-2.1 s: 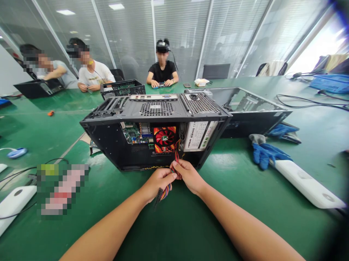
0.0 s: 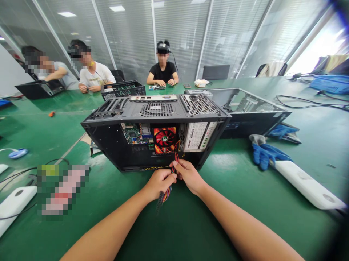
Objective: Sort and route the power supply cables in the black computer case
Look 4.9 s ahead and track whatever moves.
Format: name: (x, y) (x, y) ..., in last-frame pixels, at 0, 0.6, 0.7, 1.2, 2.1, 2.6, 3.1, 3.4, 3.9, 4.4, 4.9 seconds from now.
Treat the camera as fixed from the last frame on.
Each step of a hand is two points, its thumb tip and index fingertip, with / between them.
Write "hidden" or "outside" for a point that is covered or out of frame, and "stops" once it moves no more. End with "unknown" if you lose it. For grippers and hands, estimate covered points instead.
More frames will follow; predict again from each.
left hand: (176, 176)/(174, 184) (173, 176)/(170, 184) (175, 176)/(171, 185) (177, 174)/(174, 184) (175, 171)/(175, 183) (174, 173)/(170, 183) (176, 172)/(175, 181) (174, 174)/(171, 182) (178, 173)/(176, 182) (175, 173)/(180, 179) (177, 175)/(180, 179)

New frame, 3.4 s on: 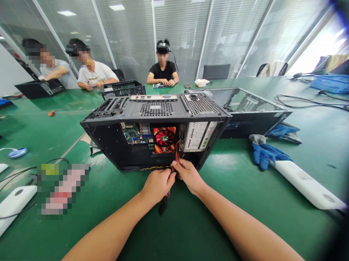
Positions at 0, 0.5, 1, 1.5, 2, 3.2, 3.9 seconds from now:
left hand: (174, 174)/(171, 182) (178, 173)/(176, 182) (175, 173)/(180, 179) (177, 175)/(180, 179) (178, 175)/(177, 180) (181, 177)/(178, 178) (179, 170)/(181, 177)

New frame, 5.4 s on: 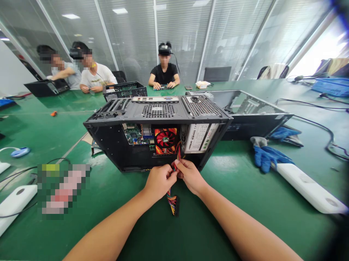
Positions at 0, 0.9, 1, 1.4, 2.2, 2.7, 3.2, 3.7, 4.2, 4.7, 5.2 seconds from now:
left hand: (174, 173)/(170, 180) (174, 169)/(176, 175) (173, 170)/(175, 175) (175, 171)/(175, 174) (177, 169)/(177, 178) (179, 170)/(177, 179) (175, 172)/(173, 181) (178, 169)/(176, 179) stops

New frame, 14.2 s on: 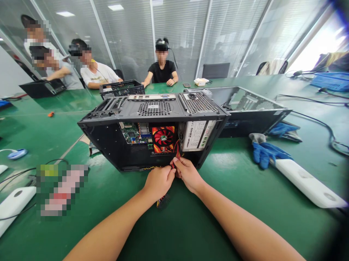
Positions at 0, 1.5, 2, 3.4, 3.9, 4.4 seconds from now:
left hand: (173, 170)/(172, 178) (177, 167)/(177, 174) (178, 163)/(176, 172) (174, 167)/(172, 174) stops

